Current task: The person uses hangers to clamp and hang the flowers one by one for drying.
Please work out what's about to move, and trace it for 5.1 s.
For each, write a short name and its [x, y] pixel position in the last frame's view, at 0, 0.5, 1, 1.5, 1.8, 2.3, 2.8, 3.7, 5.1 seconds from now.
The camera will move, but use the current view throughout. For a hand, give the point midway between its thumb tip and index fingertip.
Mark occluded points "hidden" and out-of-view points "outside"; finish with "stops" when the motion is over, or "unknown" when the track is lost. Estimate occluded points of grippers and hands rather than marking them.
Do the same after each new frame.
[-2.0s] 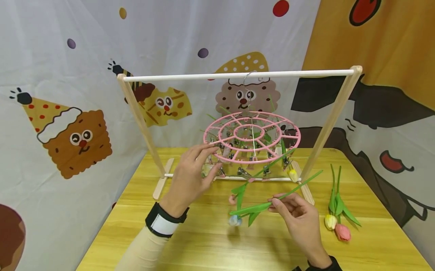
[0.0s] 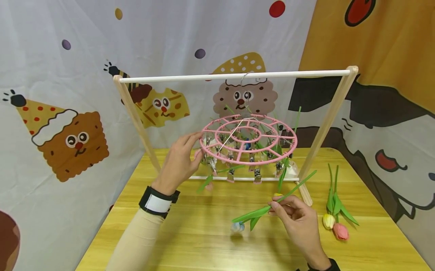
blue tulip: [265, 209] [262, 206] [256, 200] [248, 199] [245, 197] [243, 193] [243, 190] [239, 187] [240, 187]
left hand: [205, 142] [190, 161] [230, 181] [233, 170] [233, 169] [240, 176] [241, 177] [239, 176] [240, 171]
right hand: [277, 205] [276, 201] [269, 196] [263, 193] [261, 190] [259, 189] stops

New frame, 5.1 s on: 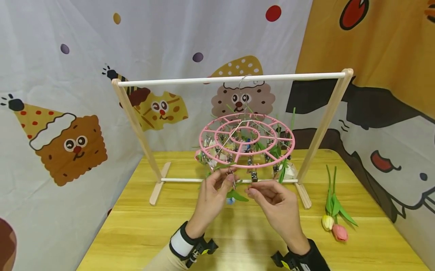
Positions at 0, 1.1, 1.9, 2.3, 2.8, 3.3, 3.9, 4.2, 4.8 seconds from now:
blue tulip: [238, 188] [228, 183] stops
yellow tulip: [329, 202] [329, 202] [328, 204] [328, 203] [324, 203] [323, 201] [318, 197] [316, 197] [311, 193]
left hand: [238, 173] [221, 181] [221, 199] [233, 209] [244, 212] [255, 205] [254, 183] [251, 179] [236, 175]
right hand: [255, 191] [306, 187] [331, 190] [331, 194] [330, 196] [331, 191] [326, 188] [323, 187] [317, 186]

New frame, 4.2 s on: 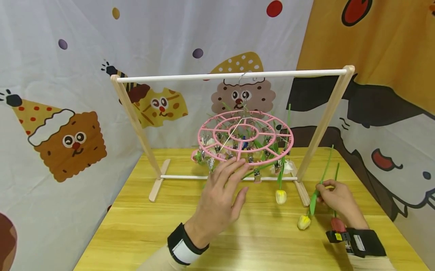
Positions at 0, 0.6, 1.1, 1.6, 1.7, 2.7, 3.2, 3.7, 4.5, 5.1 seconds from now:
yellow tulip: [315, 195] [310, 191] [302, 190] [281, 192] [273, 193] [255, 194] [250, 195] [248, 195] [244, 192] [245, 190]
left hand: [250, 177] [235, 173] [224, 170] [216, 178] [221, 179] [232, 168] [234, 172] [236, 174] [234, 178] [235, 180]
right hand: [323, 185] [316, 184] [308, 183] [291, 185] [285, 185] [266, 187] [264, 188] [261, 189] [258, 186] [257, 187]

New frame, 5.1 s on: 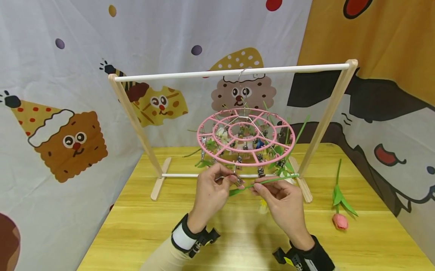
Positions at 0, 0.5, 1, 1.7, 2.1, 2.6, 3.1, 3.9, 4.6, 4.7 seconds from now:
yellow tulip: [246, 188] [248, 186] [245, 187] [235, 181] [226, 178] [254, 186] stops
pink tulip: [338, 196] [338, 196] [338, 196] [338, 196] [338, 196] [338, 196] [337, 195] [332, 195] [319, 189] [317, 188]
left hand: [235, 178] [239, 179] [243, 176] [232, 170] [224, 167] [218, 173] [220, 185] [244, 204] [265, 207] [266, 207]
right hand: [258, 185] [258, 185] [257, 184] [265, 186] [289, 182] [318, 176] [337, 183] [339, 191] [328, 178] [327, 177]

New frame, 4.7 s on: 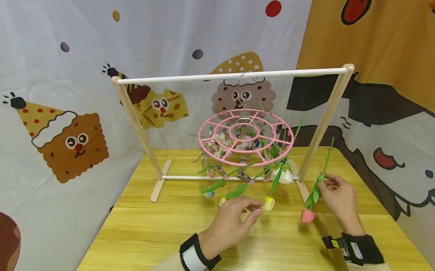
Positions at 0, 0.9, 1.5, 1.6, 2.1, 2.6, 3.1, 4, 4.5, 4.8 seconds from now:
pink tulip: [316, 190] [283, 195] [268, 199] [267, 199] [267, 196] [267, 196] [269, 197] [276, 199] stops
left hand: [265, 209] [273, 203] [267, 207] [265, 207] [257, 205] [247, 199] [229, 169] [222, 161] [203, 149] [189, 148]
right hand: [326, 179] [288, 192] [271, 198] [273, 197] [289, 187] [292, 187] [292, 188] [298, 189] [296, 189] [294, 189]

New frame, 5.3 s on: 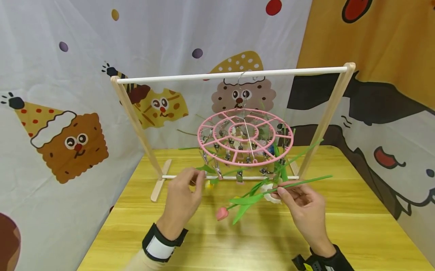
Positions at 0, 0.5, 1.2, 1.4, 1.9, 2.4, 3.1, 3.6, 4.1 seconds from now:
pink tulip: [262, 194] [253, 192] [244, 189] [244, 189] [242, 190] [240, 188] [241, 187] [241, 187] [242, 184]
left hand: [206, 176] [239, 177] [237, 171] [239, 173] [240, 176] [237, 177] [238, 179] [242, 176] [240, 176]
right hand: [283, 189] [270, 190] [266, 189] [265, 188] [260, 189] [260, 189] [258, 187] [259, 186] [262, 186]

